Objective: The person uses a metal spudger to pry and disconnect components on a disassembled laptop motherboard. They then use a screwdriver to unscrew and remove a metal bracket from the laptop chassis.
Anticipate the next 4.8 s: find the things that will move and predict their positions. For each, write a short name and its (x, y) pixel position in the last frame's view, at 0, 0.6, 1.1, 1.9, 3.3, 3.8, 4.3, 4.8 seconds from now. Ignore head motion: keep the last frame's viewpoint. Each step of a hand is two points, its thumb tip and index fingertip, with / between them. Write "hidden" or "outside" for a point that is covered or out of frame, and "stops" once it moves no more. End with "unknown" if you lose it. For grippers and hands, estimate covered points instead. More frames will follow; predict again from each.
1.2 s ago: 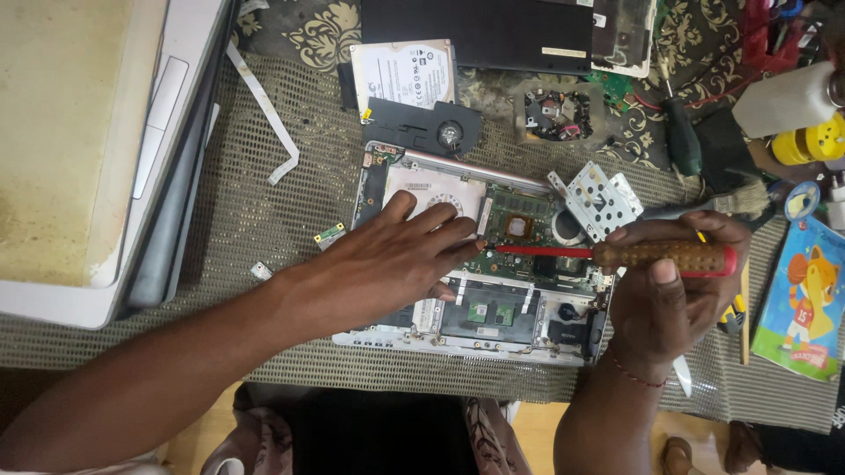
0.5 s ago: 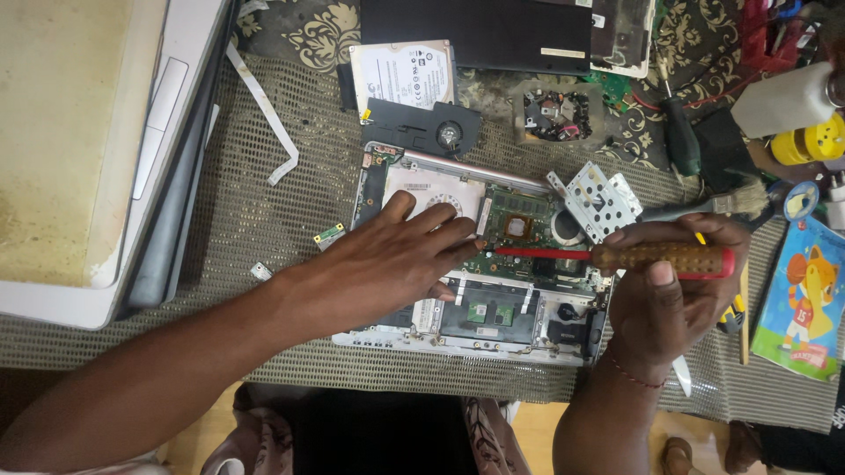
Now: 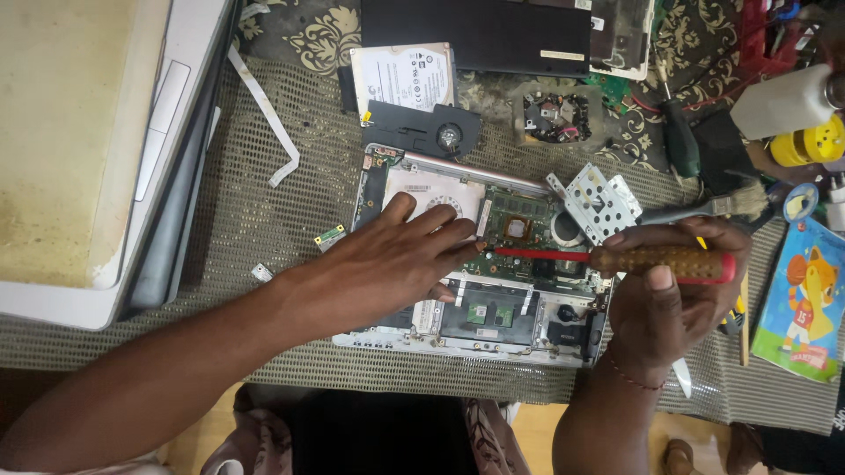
red screwdriver with amber grip: (607, 260) (601, 268) (579, 272) (575, 272) (566, 268) (559, 276) (568, 275) (561, 270)
right hand: (659, 276)/(696, 237) (628, 275)/(708, 264) (591, 285)/(639, 278) (598, 284)/(617, 271) (593, 287)/(588, 266) (590, 290)/(600, 274) (606, 285)/(603, 278) (596, 287)/(581, 272)

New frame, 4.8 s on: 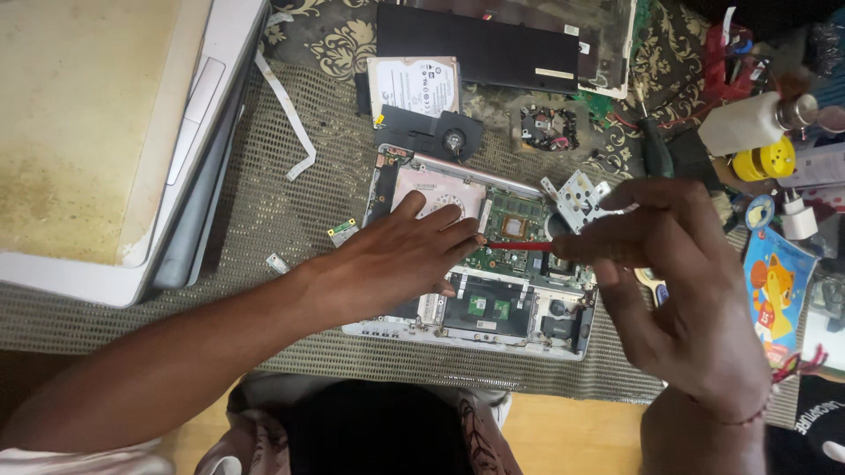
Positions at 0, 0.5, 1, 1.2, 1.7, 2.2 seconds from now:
right hand: (596, 259)/(582, 249) (576, 261)/(599, 248) (570, 261)/(597, 257) (584, 258)/(596, 247) (582, 268)/(578, 241) (577, 253)/(590, 250)

